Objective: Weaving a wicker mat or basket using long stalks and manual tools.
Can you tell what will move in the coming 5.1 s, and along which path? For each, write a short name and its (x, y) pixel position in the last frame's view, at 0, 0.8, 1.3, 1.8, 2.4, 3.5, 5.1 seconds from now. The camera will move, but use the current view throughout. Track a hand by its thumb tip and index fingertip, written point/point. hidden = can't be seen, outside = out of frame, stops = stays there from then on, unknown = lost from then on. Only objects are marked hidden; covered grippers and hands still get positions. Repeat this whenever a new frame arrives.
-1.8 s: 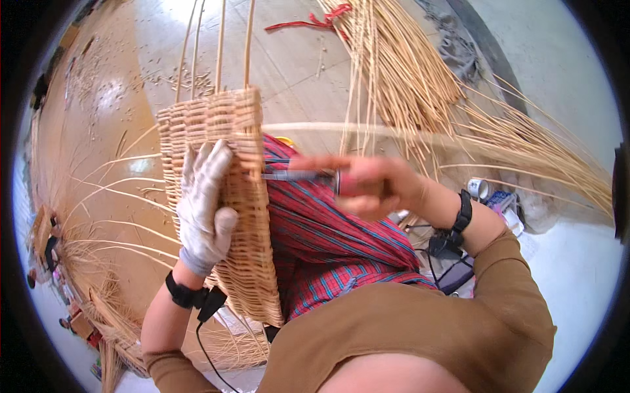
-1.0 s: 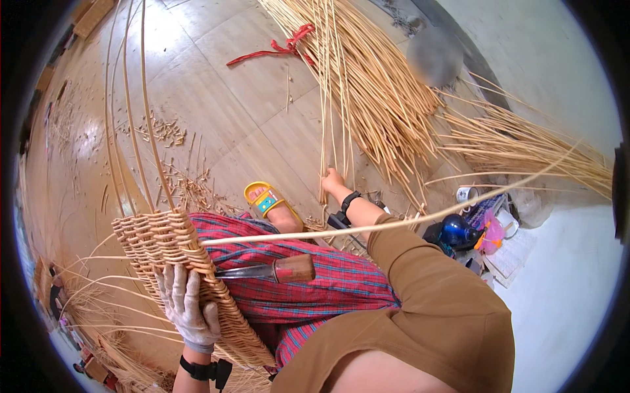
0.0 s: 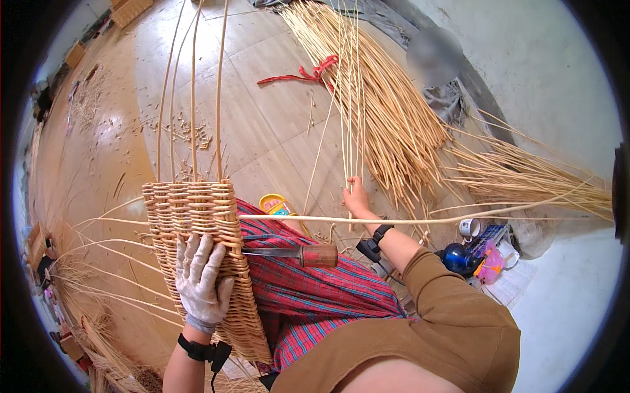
woven wicker base: (202, 255) (209, 272) (209, 274) (212, 274) (209, 282) (209, 256) (216, 268)
wooden-handled awl knife: (297, 254) (297, 254) (297, 254) (297, 254) (297, 254) (301, 247) (312, 282)
long wicker stalk: (346, 108) hidden hidden (409, 159) (356, 228) (403, 256) (393, 210)
left hand: (232, 275)/(220, 245) (250, 257)/(239, 229) (250, 258)/(238, 230) (247, 255)/(240, 229) (244, 263)/(223, 233) (249, 263)/(222, 227) (228, 253)/(211, 226)
right hand: (345, 189)/(349, 180) (362, 166)/(362, 164) (383, 171)/(383, 158) (387, 192)/(391, 182) (374, 242)/(382, 233) (314, 238)/(297, 233) (339, 291)/(306, 276)

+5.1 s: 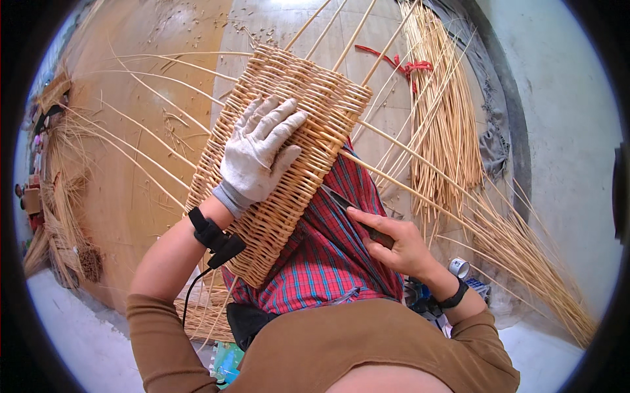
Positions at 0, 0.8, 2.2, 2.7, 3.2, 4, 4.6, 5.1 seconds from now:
woven wicker base: (276, 157) (278, 138) (277, 133) (275, 133) (270, 133) (285, 133) (282, 143) (278, 143)
wooden-handled awl knife: (359, 218) (363, 192) (373, 185) stops
long wicker stalk: hidden hidden hidden (416, 141) (418, 140) (431, 123) (446, 248) (453, 216)
left hand: (297, 149)/(302, 115) (303, 208)/(317, 136) (287, 201)/(293, 140) (278, 206)/(280, 143) (272, 209)/(274, 146) (288, 206)/(290, 146) (298, 199)/(308, 144) (302, 200)/(311, 143)
right hand: (370, 242)/(353, 211) (370, 217)/(352, 190) (371, 182)/(359, 172) (373, 197)/(375, 193) (383, 187)/(387, 183) (408, 188)/(404, 189) (403, 237)/(427, 226) (405, 188)/(409, 185)

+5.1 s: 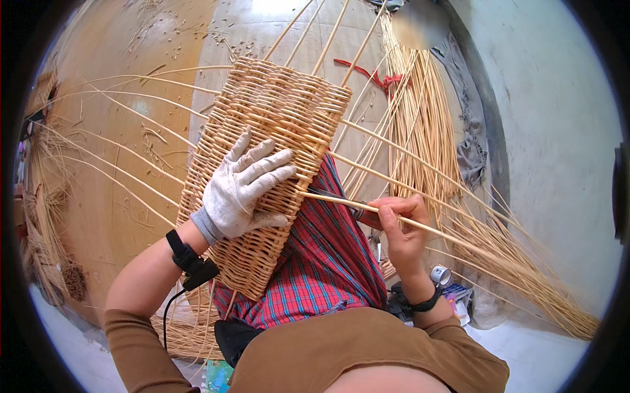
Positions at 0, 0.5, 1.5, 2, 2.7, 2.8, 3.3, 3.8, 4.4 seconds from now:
woven wicker base: (261, 167) (265, 164) (264, 168) (262, 168) (268, 159) (270, 161) (270, 155) (266, 152) (247, 151)
long wicker stalk: (433, 231) (445, 232) (448, 238) (463, 247) (422, 158) (421, 153) (416, 157) (424, 141) (424, 141)
left hand: (285, 223)/(293, 168) (284, 224)/(290, 177) (283, 221)/(289, 174) (281, 214)/(286, 171) (277, 215)/(273, 167) (277, 218)/(272, 167) (270, 222)/(270, 170) (268, 229)/(269, 175) (264, 233)/(258, 184)
right hand: (386, 209)/(390, 206) (368, 204)/(351, 205) (370, 200)/(352, 187) (460, 215)/(446, 202) (367, 205)/(357, 211) (368, 199)/(362, 208) (369, 207)/(365, 208) (341, 191)/(345, 189) (343, 185)/(345, 183)

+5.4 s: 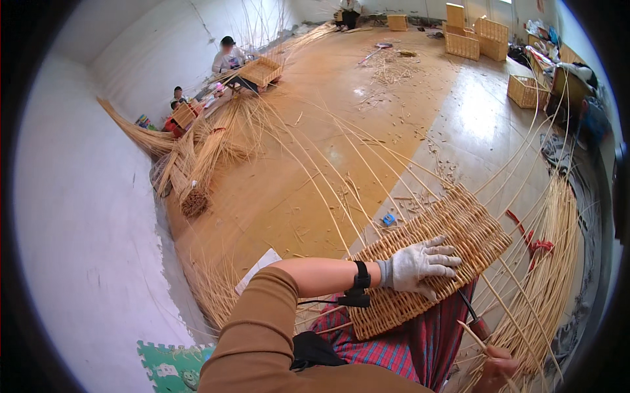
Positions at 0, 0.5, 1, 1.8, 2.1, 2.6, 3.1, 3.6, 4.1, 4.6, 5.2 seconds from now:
woven wicker base: (425, 260) (423, 261) (431, 267) (423, 261) (421, 260) (422, 263) (430, 264) (433, 266) (436, 266) (438, 266) (442, 262)
wooden-handled awl knife: (474, 317) (474, 315) (472, 316) (477, 312) (476, 310) (479, 320) (462, 354) (442, 344) (440, 341) (442, 338) (444, 335)
long wicker stalk: (489, 354) (481, 330) (503, 351) (493, 327) (488, 332) (496, 330) (482, 360) stops
left hand: (429, 302)/(454, 274) (430, 304)/(456, 274) (425, 300)/(451, 274) (431, 306)/(455, 280) (432, 306)/(455, 282) (432, 307)/(456, 284) (426, 302)/(451, 280) (410, 312)/(453, 277) stops
right hand: (493, 357)/(499, 355) (479, 320)/(488, 315) (479, 327)/(477, 319) (471, 314)/(469, 308) (469, 321)/(477, 318) (472, 333)/(476, 334) (485, 348)/(466, 333) (430, 367)/(446, 342) (428, 363)/(434, 342) (431, 364)/(435, 342) (440, 362)/(442, 339)

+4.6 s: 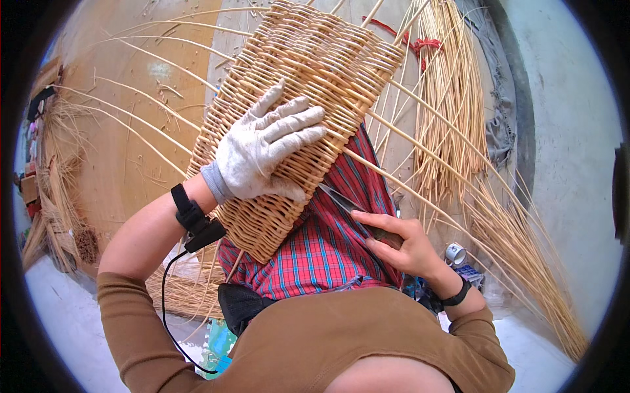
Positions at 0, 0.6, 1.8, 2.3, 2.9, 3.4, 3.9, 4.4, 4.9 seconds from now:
woven wicker base: (293, 123) (298, 112) (293, 115) (283, 81) (278, 77) (286, 95) (267, 110) (268, 114) (303, 96)
wooden-handled awl knife: (364, 218) (363, 209) (361, 201) (386, 151) (390, 163) stops
long wicker stalk: hidden hidden hidden hidden (398, 113) (411, 133) (430, 169) (398, 154) (470, 199)
left hand: (299, 200)/(324, 127) (304, 202)/(332, 136) (303, 198)/(320, 130) (294, 185)/(307, 117) (290, 192)/(293, 134) (303, 188)/(314, 136) (324, 178)/(333, 122) (325, 174)/(319, 104) (330, 178)/(339, 108)
right hand: (373, 243)/(358, 216) (382, 234)/(364, 210) (366, 235)/(331, 191) (393, 140)/(352, 123) (371, 172)/(378, 160) (391, 159)/(384, 149) (430, 161)/(434, 154) (400, 173)/(410, 169) (444, 189)/(462, 187)

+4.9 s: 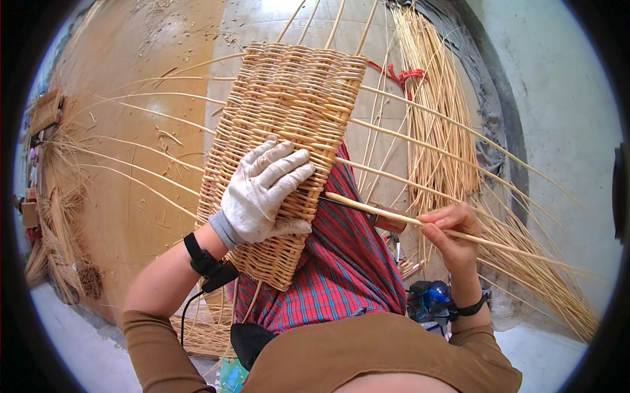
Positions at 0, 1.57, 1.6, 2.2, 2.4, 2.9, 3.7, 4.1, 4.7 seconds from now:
woven wicker base: (279, 157) (282, 158) (279, 156) (287, 160) (284, 153) (284, 150) (286, 169) (297, 153) (310, 152)
wooden-handled awl knife: (372, 213) (372, 216) (368, 211) (320, 280) stops
long wicker stalk: (453, 233) (449, 239) (449, 239) (444, 244) (440, 198) (439, 209) (399, 109) (438, 208) (438, 208)
left hand: (311, 231)/(312, 166) (307, 225)/(299, 144) (307, 222)/(297, 142) (313, 228)/(327, 165) (311, 226)/(321, 164) (314, 221)/(319, 155) (320, 205)/(324, 139) (313, 206)/(318, 146) (312, 210)/(303, 142)
right hand: (423, 230)/(440, 226) (362, 226)/(362, 213) (365, 222)/(367, 211) (354, 218)/(359, 216) (354, 206)/(359, 203) (335, 206)/(351, 205) (357, 130)/(351, 146) (406, 228)/(403, 223) (367, 242)/(394, 243)

